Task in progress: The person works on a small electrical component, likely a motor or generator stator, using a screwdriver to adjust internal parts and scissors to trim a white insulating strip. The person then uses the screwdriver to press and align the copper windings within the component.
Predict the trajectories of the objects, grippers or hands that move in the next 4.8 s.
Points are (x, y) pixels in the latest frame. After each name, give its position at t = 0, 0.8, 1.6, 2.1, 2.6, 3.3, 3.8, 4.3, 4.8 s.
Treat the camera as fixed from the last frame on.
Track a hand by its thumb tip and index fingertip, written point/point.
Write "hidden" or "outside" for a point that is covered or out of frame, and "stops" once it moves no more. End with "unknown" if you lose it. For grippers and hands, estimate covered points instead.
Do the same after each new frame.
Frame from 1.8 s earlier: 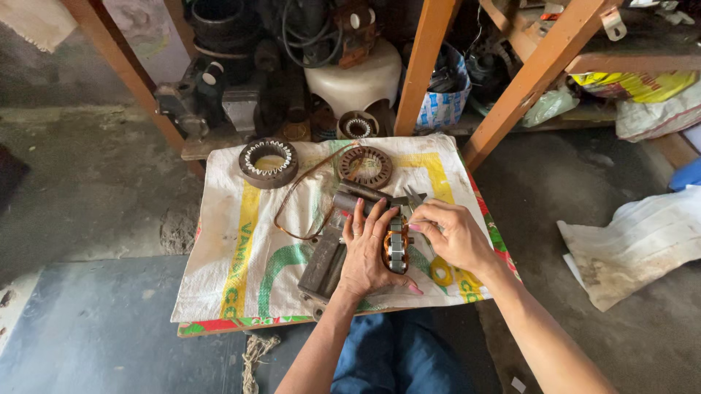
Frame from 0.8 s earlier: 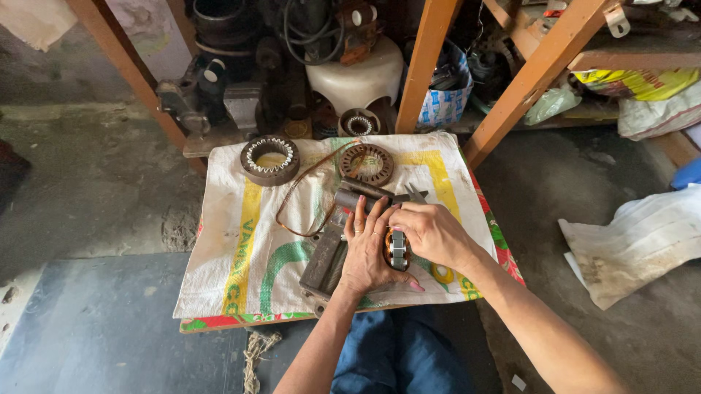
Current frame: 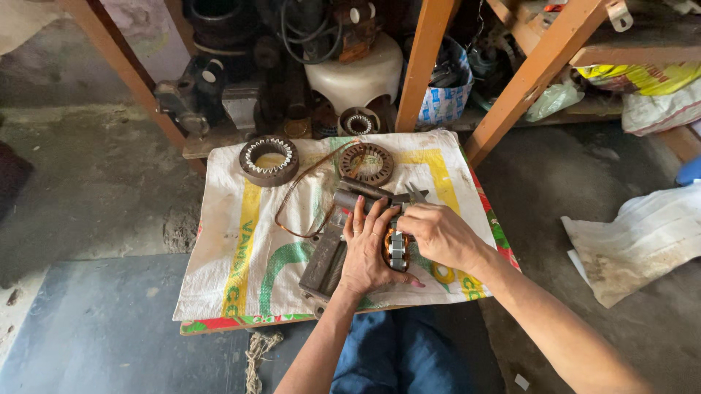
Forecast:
white insulating strip: hidden hidden hidden (400, 214) (397, 220) (398, 216) (403, 211) (396, 226) (421, 210)
right hand: (416, 229)/(406, 229) (417, 228)/(405, 226) (427, 221)/(421, 219) (394, 219)/(394, 211) (393, 225)/(390, 220) (390, 221)/(388, 217) (398, 217)/(397, 214) (397, 226)/(393, 225) (421, 215)/(421, 216)

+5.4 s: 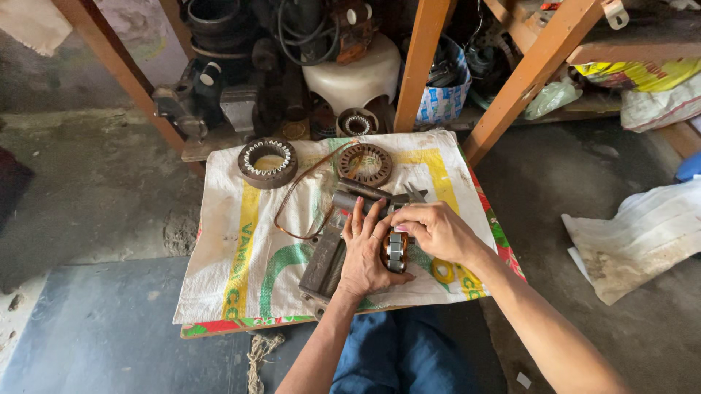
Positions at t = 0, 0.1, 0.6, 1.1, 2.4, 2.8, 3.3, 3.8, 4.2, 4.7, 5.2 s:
white insulating strip: (398, 225) (398, 226) hidden hidden hidden hidden hidden (408, 215) (407, 214) hidden hidden
right hand: (402, 226)/(394, 220) (403, 225)/(395, 222) (409, 227)/(404, 228) (416, 232)/(407, 231) (403, 239)/(392, 226) (401, 237)/(396, 233) (411, 229)/(401, 224) (407, 218)/(402, 211) (400, 218)/(397, 215) (408, 233)/(393, 228) (415, 228)/(402, 227)

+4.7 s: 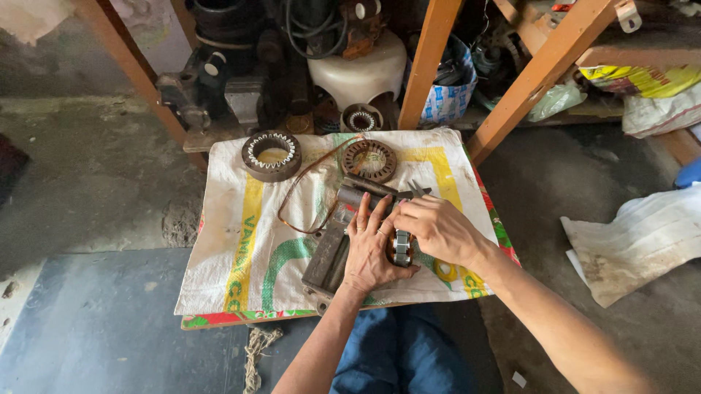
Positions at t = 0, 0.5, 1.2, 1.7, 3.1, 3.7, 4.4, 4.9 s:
right hand: (414, 231)/(398, 224) (419, 226)/(407, 225) (417, 215)/(413, 211) (410, 216)/(405, 213) (414, 216)/(414, 213) (407, 220)/(400, 218) (406, 220)/(400, 218) (406, 226)/(398, 221)

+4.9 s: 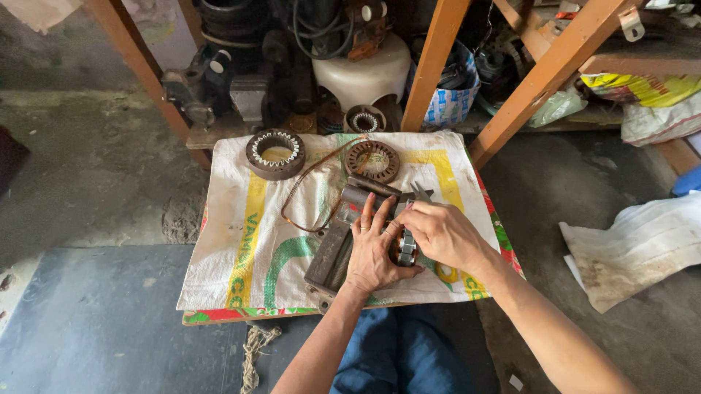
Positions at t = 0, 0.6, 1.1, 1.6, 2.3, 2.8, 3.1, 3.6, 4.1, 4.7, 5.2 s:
right hand: (410, 226)/(401, 221) (426, 234)/(417, 231) (420, 228)/(419, 224) (412, 215)/(407, 207) (417, 224)/(401, 223) (428, 228)/(417, 224) (430, 228)/(422, 224) (413, 217)/(413, 211) (413, 217)/(409, 211) (413, 226)/(402, 222) (425, 225)/(414, 224)

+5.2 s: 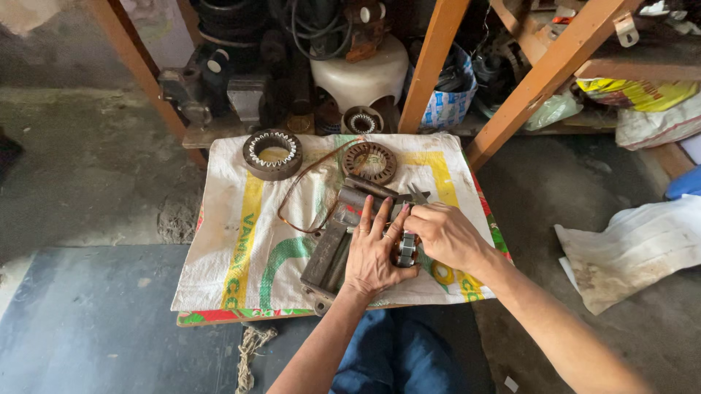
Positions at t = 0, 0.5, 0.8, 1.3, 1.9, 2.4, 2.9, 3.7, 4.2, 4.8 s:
white insulating strip: hidden hidden hidden (422, 219) (406, 225) hidden hidden hidden (422, 224) (406, 228)
left hand: (416, 272)/(407, 204) (417, 269)/(408, 206) (416, 270)/(407, 206) (414, 269)/(407, 206) (413, 268)/(405, 205) (412, 266)/(405, 205) (414, 267)/(405, 206) (416, 268)/(397, 215) (414, 267)/(397, 222) (415, 270)/(397, 222)

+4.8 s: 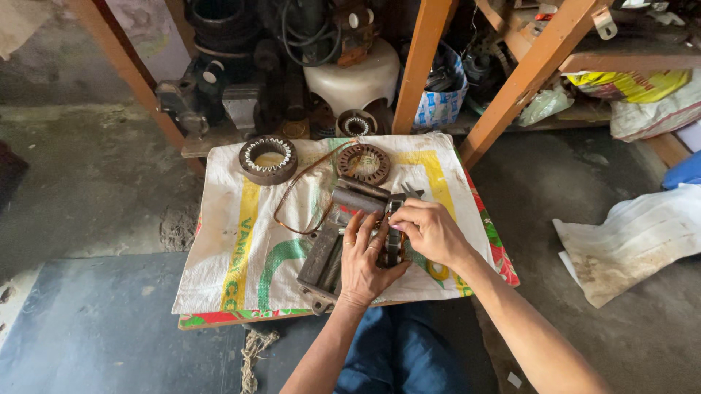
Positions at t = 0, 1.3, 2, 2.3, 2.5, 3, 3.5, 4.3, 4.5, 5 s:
right hand: (399, 225)/(393, 221) (396, 221)/(395, 215) (394, 221)/(395, 220) (403, 227)/(394, 223) (407, 232)/(400, 228) (404, 225)/(405, 226) (411, 227)/(407, 229) (405, 229)/(407, 226) (408, 230)/(411, 229) (403, 217)/(398, 212)

